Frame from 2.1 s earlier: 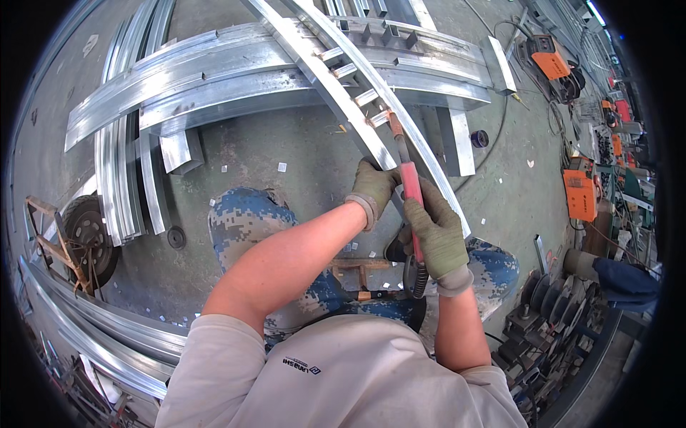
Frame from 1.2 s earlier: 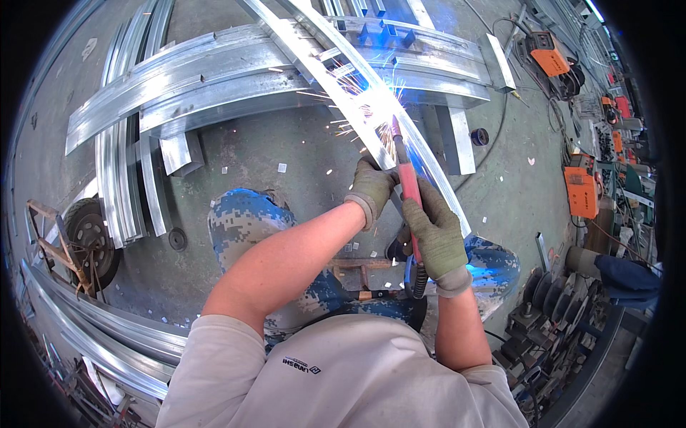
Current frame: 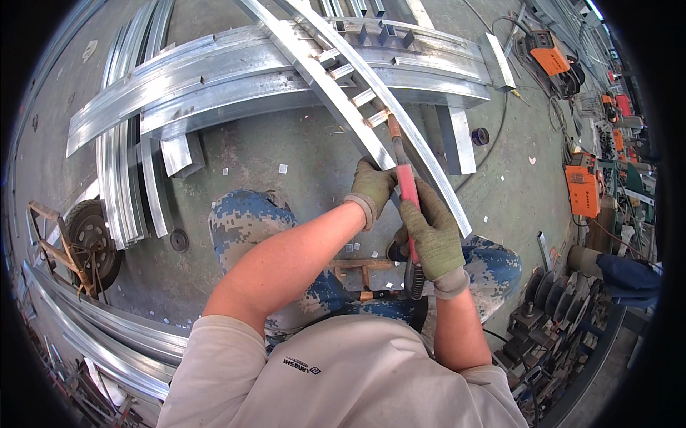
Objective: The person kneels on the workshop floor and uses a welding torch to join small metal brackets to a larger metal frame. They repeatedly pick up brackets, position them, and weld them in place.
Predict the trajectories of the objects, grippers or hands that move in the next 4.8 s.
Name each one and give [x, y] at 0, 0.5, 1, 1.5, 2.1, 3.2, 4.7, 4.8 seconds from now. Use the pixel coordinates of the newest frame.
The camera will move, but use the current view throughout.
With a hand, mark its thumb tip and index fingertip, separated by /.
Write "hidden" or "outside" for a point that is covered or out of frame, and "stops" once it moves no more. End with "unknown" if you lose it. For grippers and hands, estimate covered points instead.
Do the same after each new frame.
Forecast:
red-handled welding torch: [406, 179] [398, 170] [397, 149] [399, 144] [399, 145] [401, 151] [390, 155] [390, 155]
right hand: [403, 207]/[411, 182] [398, 199]/[404, 175] [397, 172]/[400, 156] [399, 168]/[399, 156] [400, 168]/[401, 155] [401, 174]/[403, 158] [391, 179]/[397, 161] [391, 180]/[399, 161]

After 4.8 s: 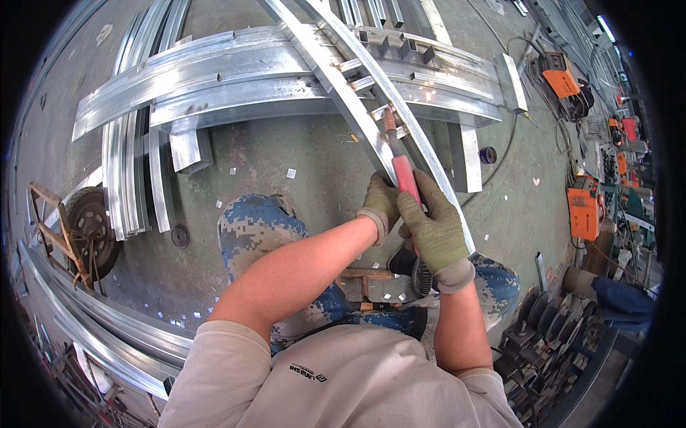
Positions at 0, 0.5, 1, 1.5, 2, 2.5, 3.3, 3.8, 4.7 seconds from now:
red-handled welding torch: [404, 171] [423, 173] [436, 193] [395, 170] [408, 155] [406, 153] [406, 153] [409, 156] [408, 159]
ladder-like metal frame: [372, 97] [373, 98] [383, 102] [392, 118] stops
left hand: [403, 178]/[404, 173] [412, 185]/[399, 170] [429, 188]/[414, 179] [421, 190]/[425, 187] [425, 197]/[423, 191] [407, 189]/[422, 194] [407, 185]/[423, 191] [406, 179]/[424, 192] [415, 183]/[427, 190]
right hand: [404, 196]/[411, 177] [420, 198]/[422, 181] [431, 226]/[435, 200] [394, 197]/[404, 175] [407, 177]/[411, 164] [404, 174]/[407, 164] [406, 175]/[408, 164] [408, 179]/[412, 164] [406, 180]/[413, 164]

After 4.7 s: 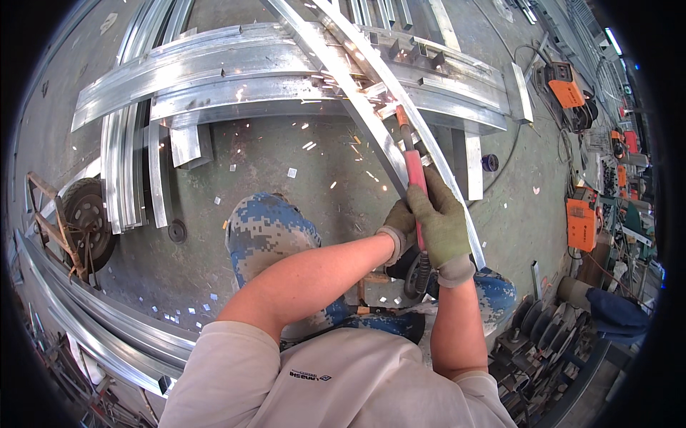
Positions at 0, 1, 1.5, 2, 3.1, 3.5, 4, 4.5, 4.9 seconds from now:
red-handled welding torch: [415, 166] [408, 169] [402, 154] [405, 138] [403, 138] [396, 133] [408, 139] [402, 141] [404, 144]
left hand: [419, 189]/[430, 196] [417, 190]/[426, 193] [408, 196]/[425, 198] [434, 214]/[428, 195] [435, 224]/[425, 194] [430, 212]/[429, 190] [427, 200]/[424, 190] [426, 205]/[423, 192] [426, 210]/[424, 194]
right hand: [412, 188]/[419, 171] [405, 191]/[416, 172] [400, 181]/[412, 157] [404, 157]/[409, 146] [401, 160]/[408, 148] [397, 152]/[405, 138] [407, 159]/[409, 149] [402, 162]/[410, 148] [400, 166]/[410, 151]

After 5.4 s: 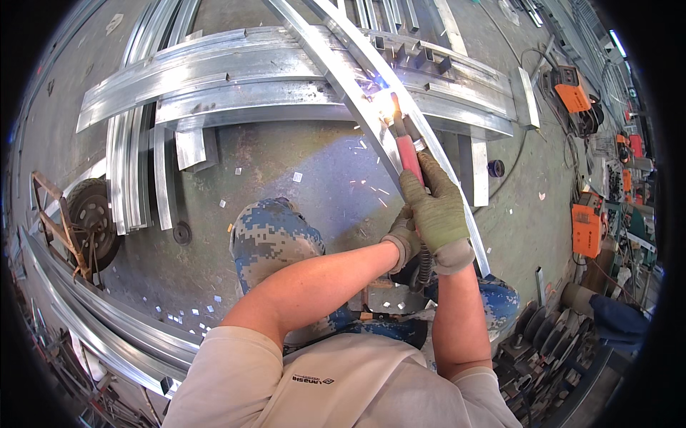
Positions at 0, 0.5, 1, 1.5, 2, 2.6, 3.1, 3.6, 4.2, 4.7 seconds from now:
red-handled welding torch: [408, 151] [403, 152] [564, 234] [520, 205] [501, 182] [513, 184] [603, 209] [597, 195] [440, 199] [423, 201]
ladder-like metal frame: [400, 134] [397, 132] [414, 135] [406, 132] [384, 132] [393, 133] [409, 134] [411, 138] [409, 134] [415, 138]
left hand: [415, 207]/[425, 202] [413, 201]/[425, 197] [431, 217]/[416, 212] [411, 219]/[400, 212] [408, 232]/[396, 218] [412, 228]/[398, 216] [412, 218]/[399, 209] [415, 213]/[402, 207] [417, 217]/[403, 214] [426, 214]/[412, 211]
right hand: [403, 174]/[415, 156] [398, 176]/[410, 157] [552, 249]/[549, 235] [517, 200]/[512, 204] [500, 175]/[495, 180] [512, 177]/[508, 180] [593, 200]/[596, 200] [592, 226]/[607, 190] [443, 215]/[445, 192] [454, 248]/[450, 226]

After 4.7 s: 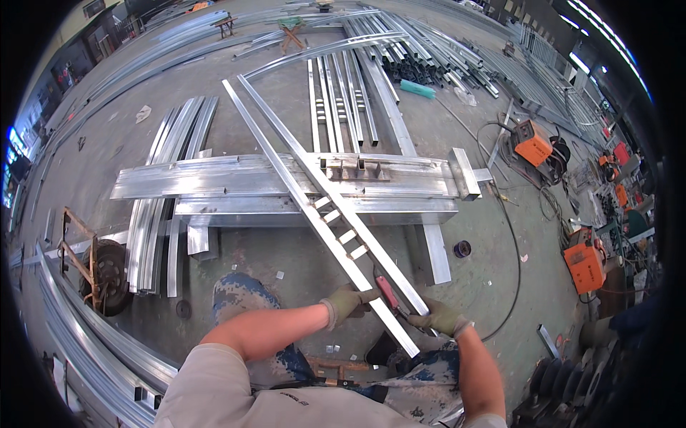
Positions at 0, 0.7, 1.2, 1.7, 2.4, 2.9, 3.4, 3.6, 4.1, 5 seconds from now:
ladder-like metal frame: [339, 226] [305, 224] [294, 199] [294, 171] [310, 114] [318, 96] [326, 113] stops
left hand: [377, 292]/[371, 294] [316, 273]/[314, 279] [295, 222]/[295, 234] [294, 205]/[300, 212] [296, 194]/[298, 192] [324, 204]/[326, 202] [345, 214]/[348, 209] [350, 225]/[351, 222] [330, 253]/[335, 254] [247, 252]/[254, 251]
right hand: [407, 317]/[407, 302] [323, 341]/[330, 329] [294, 302]/[306, 296] [300, 267]/[312, 262] [334, 171]/[339, 170] [341, 129]/[348, 130] [389, 204]/[387, 200] [389, 269]/[386, 265] [389, 305]/[386, 299] [388, 298]/[386, 294]

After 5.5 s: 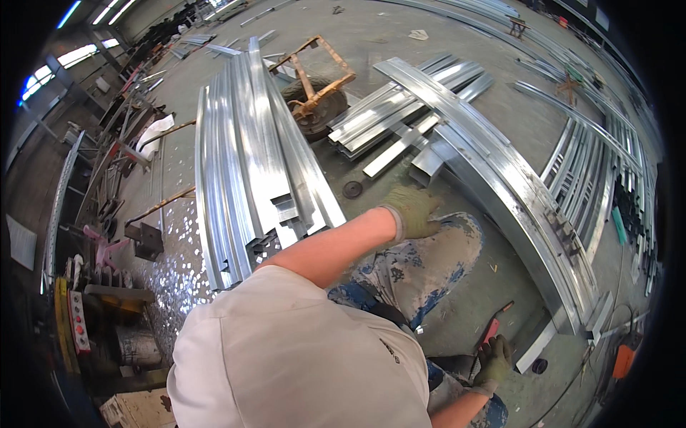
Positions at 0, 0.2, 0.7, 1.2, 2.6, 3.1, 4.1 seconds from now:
long galvanized steel tubing: [267, 139] [267, 139] [266, 122] [274, 124] [417, 203] [465, 182] [528, 204]
left hand: [436, 228]/[431, 208] [383, 218]/[376, 195] [288, 163]/[276, 136] [315, 144]/[287, 126] [363, 128]/[372, 139] [485, 194]/[485, 192] [528, 188]/[528, 190]
right hand: [501, 338]/[500, 335] [500, 336]/[500, 332] [499, 334]/[500, 330] [497, 315]/[497, 309] [521, 358]/[528, 335] outside/[531, 427] [565, 330]/[583, 316]

